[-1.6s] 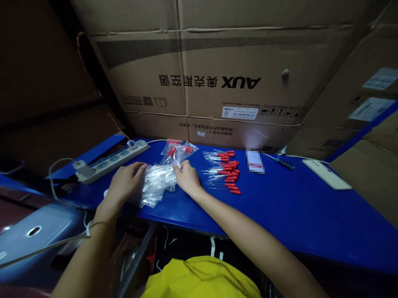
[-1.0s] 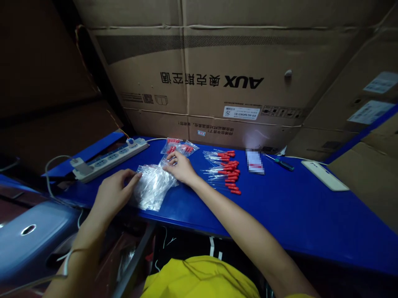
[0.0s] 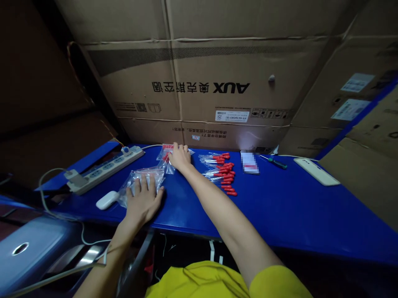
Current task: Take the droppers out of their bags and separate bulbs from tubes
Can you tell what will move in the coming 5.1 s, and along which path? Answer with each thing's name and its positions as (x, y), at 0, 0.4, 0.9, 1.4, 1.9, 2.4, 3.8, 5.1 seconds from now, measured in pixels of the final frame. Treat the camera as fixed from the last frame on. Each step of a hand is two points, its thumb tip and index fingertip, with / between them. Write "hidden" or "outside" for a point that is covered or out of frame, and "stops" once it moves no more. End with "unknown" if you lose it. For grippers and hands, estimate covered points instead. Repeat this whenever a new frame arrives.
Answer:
clear zip bag: (167, 161) (168, 159) (183, 146) (210, 140) (217, 149) (213, 152) (211, 154) (209, 156)
bunch of red-bulb droppers: (166, 158) (168, 157) (182, 144) (208, 136) (217, 145) (215, 150) (214, 153) (216, 160)
left hand: (160, 187)/(151, 176) (157, 184)/(152, 175) (158, 179)/(149, 173) (197, 136)/(195, 140) (207, 140)/(202, 144) (206, 143)/(204, 147) (203, 142)/(202, 144) (199, 141)/(198, 148)
right hand: (169, 153)/(174, 146) (174, 150)/(173, 151) (186, 136)/(183, 135) (219, 138)/(216, 143) (219, 150)/(218, 141) (214, 155)/(216, 149) (211, 155)/(211, 151) (213, 162)/(213, 161)

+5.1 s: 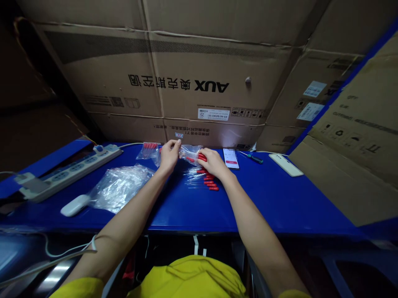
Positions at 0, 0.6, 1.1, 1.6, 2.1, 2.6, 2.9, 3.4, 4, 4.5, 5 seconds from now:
clear zip bag: (190, 154) (190, 152) (165, 141) (136, 178) (156, 163) (167, 170) (167, 183) (170, 194) (168, 197) (167, 192) (157, 189)
bunch of red-bulb droppers: (198, 157) (199, 157) (204, 147) (199, 155) stops
left hand: (181, 139)/(181, 146) (180, 138)/(181, 145) (153, 128)/(154, 134) (133, 163)/(127, 157) (151, 164)/(143, 160) (151, 168)/(148, 169) (161, 160)/(160, 161) (171, 169)/(169, 176) (175, 172)/(175, 177) (170, 168)/(170, 174) (158, 163)/(155, 170)
right hand: (196, 160)/(196, 159) (194, 159)/(195, 159) (202, 151)/(204, 151) (199, 161)/(201, 158) (178, 157)/(178, 161) (184, 158)/(181, 161) (179, 166)/(177, 170) (171, 173)/(175, 175) (171, 177)/(175, 176) (174, 175)/(179, 176) (172, 172)/(181, 176)

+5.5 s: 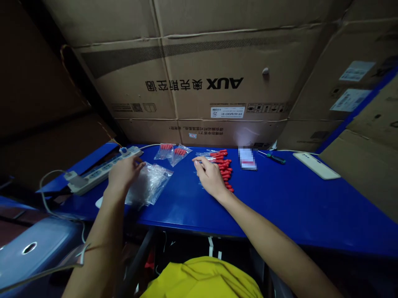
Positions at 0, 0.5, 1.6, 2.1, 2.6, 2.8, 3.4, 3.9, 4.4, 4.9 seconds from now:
clear zip bag: (151, 182) (142, 183) hidden hidden hidden hidden hidden hidden hidden hidden
clear zip bag: (178, 155) (184, 152) (206, 157) (206, 162) (204, 168) (203, 170) (206, 162) (210, 162) (205, 141) (197, 140)
bunch of red-bulb droppers: (180, 152) hidden (209, 160) (210, 164) (206, 166) (206, 167) (208, 159) (214, 157) (208, 144) (205, 148)
left hand: (144, 163)/(141, 164) (190, 146)/(185, 146) (212, 151)/(210, 156) (210, 148)/(206, 159) (210, 149)/(205, 159) (212, 153)/(206, 161) (208, 144)/(201, 153) (213, 150)/(211, 154) (194, 134)/(203, 140) (199, 135)/(198, 136)
right hand: (195, 162)/(191, 162) (211, 153)/(205, 155) (211, 149)/(211, 151) (207, 155)/(211, 157) (208, 156)/(211, 159) (208, 157)/(212, 161) (215, 151)/(219, 151) (209, 161)/(205, 150) (209, 151)/(215, 134) (205, 156)/(209, 146)

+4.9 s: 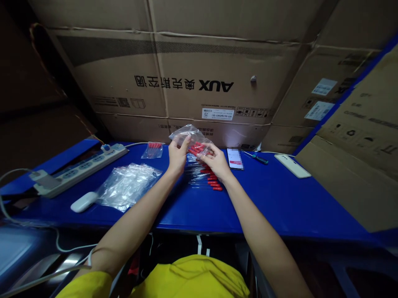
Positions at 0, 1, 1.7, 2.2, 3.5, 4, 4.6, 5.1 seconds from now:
clear zip bag: (190, 140) (190, 145) (184, 144) (166, 142) (196, 157) (197, 156) (198, 166) (197, 166)
bunch of red-bulb droppers: (197, 148) (199, 158) (202, 159) (203, 156) hidden hidden hidden hidden
left hand: (191, 135)/(190, 136) (189, 136)/(187, 136) (175, 133)/(178, 137) (159, 135)/(154, 139) (188, 136)/(190, 143) (187, 140)/(186, 143) (205, 151)/(205, 152) (205, 151)/(203, 154)
right hand: (196, 155)/(200, 146) (192, 158)/(196, 158) (193, 163)/(199, 164) (207, 161)/(208, 159) (209, 150)/(210, 150) (210, 147)/(210, 145) (203, 153)/(207, 152) (203, 153)/(204, 155)

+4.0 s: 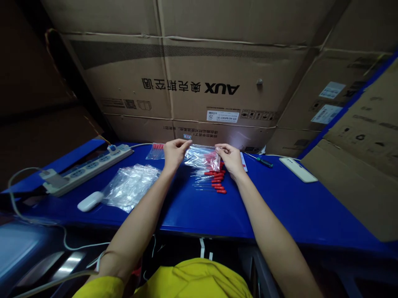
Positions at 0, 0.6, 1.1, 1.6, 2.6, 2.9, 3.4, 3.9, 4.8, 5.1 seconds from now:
clear zip bag: (202, 158) (203, 168) (202, 169) (202, 168) (160, 174) (150, 186) (150, 186) (150, 186) hidden hidden
clear zip bag: (156, 151) (156, 151) (156, 151) (156, 151) (156, 151) (156, 151) (158, 152) (168, 143) (201, 169) (200, 170)
bunch of red-bulb droppers: (157, 147) (157, 147) (157, 147) (157, 147) (157, 147) (157, 147) (160, 148) (169, 138) (204, 166) (203, 168)
left hand: (191, 141)/(190, 145) (210, 153)/(209, 154) (210, 153)/(207, 156) (208, 149)/(204, 153) (161, 153)/(155, 164) (141, 160)/(129, 151) (163, 144)/(153, 143) (176, 137)/(173, 137) (205, 153)/(195, 160) (201, 155)/(195, 165)
right hand: (215, 149)/(214, 147) (208, 155)/(211, 154) (208, 155)/(209, 157) (206, 154)/(208, 159) (206, 151)/(199, 155) (209, 150)/(201, 154) (207, 152)/(199, 158) (208, 153)/(205, 155) (204, 159)/(206, 161) (199, 160)/(204, 161)

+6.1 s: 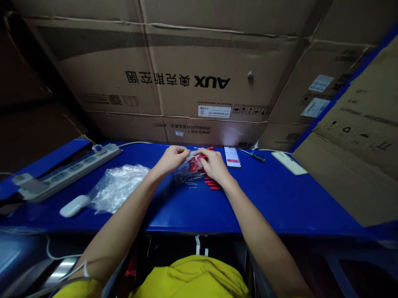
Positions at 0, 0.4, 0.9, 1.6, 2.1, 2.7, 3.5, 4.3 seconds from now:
clear zip bag: (188, 168) (193, 166) (191, 141) (189, 145) (190, 144) (195, 138) (187, 141) (166, 137)
bunch of red-bulb droppers: (195, 165) (199, 160) (199, 147) (192, 157) (194, 158) (197, 154) (200, 158) (201, 157)
left hand: (190, 153)/(182, 159) (198, 153)/(192, 162) (186, 136)/(190, 143) (187, 141)/(190, 138) (191, 142)/(191, 137) (196, 149)/(196, 144) (183, 143)/(182, 140) (167, 138)/(161, 142)
right hand: (201, 159)/(194, 158) (191, 166)/(188, 156) (197, 151)/(200, 140) (189, 161)/(191, 161) (191, 158)/(194, 160) (194, 155)/(196, 156) (195, 157)/(198, 160) (203, 162)/(203, 156)

